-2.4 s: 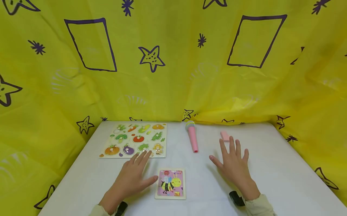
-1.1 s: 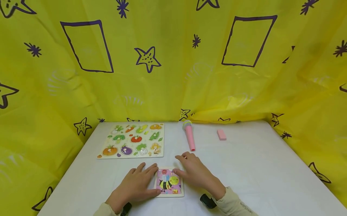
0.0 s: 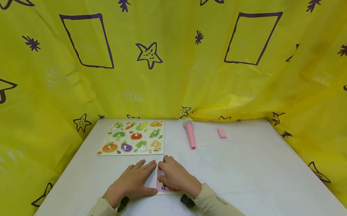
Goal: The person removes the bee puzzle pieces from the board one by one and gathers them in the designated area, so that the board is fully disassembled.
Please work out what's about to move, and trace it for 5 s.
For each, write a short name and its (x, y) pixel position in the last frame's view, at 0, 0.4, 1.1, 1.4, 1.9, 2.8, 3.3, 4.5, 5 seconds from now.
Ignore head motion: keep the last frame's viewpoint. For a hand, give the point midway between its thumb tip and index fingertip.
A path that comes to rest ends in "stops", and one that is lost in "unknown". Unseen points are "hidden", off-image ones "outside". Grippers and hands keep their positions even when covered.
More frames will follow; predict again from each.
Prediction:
pink corner jigsaw piece: (160, 172) (160, 171) (161, 170) (160, 171) (160, 171) (160, 170) (160, 170) (174, 164) (190, 160)
right hand: (162, 177) (163, 176) (162, 174) (162, 175) (161, 175) (161, 175) (161, 171) (176, 163) (194, 157)

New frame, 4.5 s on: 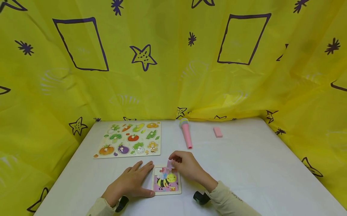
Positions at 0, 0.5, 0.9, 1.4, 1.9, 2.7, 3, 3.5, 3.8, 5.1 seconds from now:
pink corner jigsaw piece: (170, 164) (187, 159) (198, 156) (209, 154) (213, 154) (215, 155) stops
right hand: (173, 163) (190, 157) (201, 155) (212, 151) (217, 152) (218, 153) (218, 154) (218, 154) (216, 151) (171, 164)

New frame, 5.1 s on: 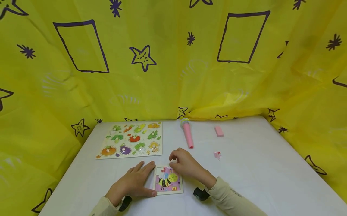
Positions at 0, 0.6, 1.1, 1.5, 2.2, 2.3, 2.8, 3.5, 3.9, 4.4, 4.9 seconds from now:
pink jigsaw piece with red patch: (166, 170) (165, 170) (165, 170) (165, 170) (166, 172) (165, 172) (166, 172) (172, 165) (185, 159) (201, 150) (217, 150)
right hand: (172, 163) (167, 174) (166, 175) (166, 175) (166, 175) (166, 175) (165, 176) (169, 167) (183, 160) (203, 151) (220, 150)

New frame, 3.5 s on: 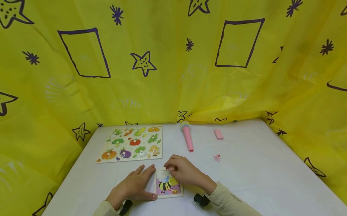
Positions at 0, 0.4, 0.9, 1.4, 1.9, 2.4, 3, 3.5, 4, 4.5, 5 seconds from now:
pink jigsaw piece with red patch: (172, 168) (185, 162) (201, 153) (216, 153) (227, 153) (229, 155) stops
right hand: (169, 170) (183, 162) (203, 153) (220, 152) (231, 153) (233, 153) (232, 155) (232, 156) (231, 156) (230, 155) (213, 154)

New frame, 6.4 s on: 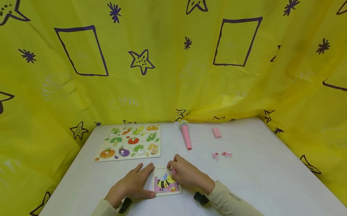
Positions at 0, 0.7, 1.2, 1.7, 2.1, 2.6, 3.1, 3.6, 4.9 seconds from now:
pink jigsaw piece with yellow tab: (172, 171) (172, 172) (173, 172) (173, 172) (173, 172) (173, 171) (173, 171) (172, 169) (215, 154)
right hand: (172, 174) (172, 176) (173, 175) (174, 176) (174, 177) (173, 174) (172, 174) (171, 170) (217, 154)

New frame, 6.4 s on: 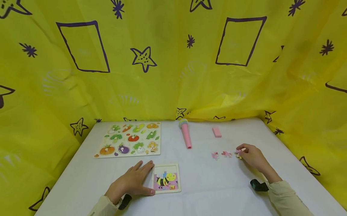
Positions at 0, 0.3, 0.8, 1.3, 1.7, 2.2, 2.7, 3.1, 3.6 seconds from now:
right hand: (241, 152) (240, 151) (242, 152) (243, 153) (244, 153) (244, 151) (226, 147) (203, 152) (175, 165)

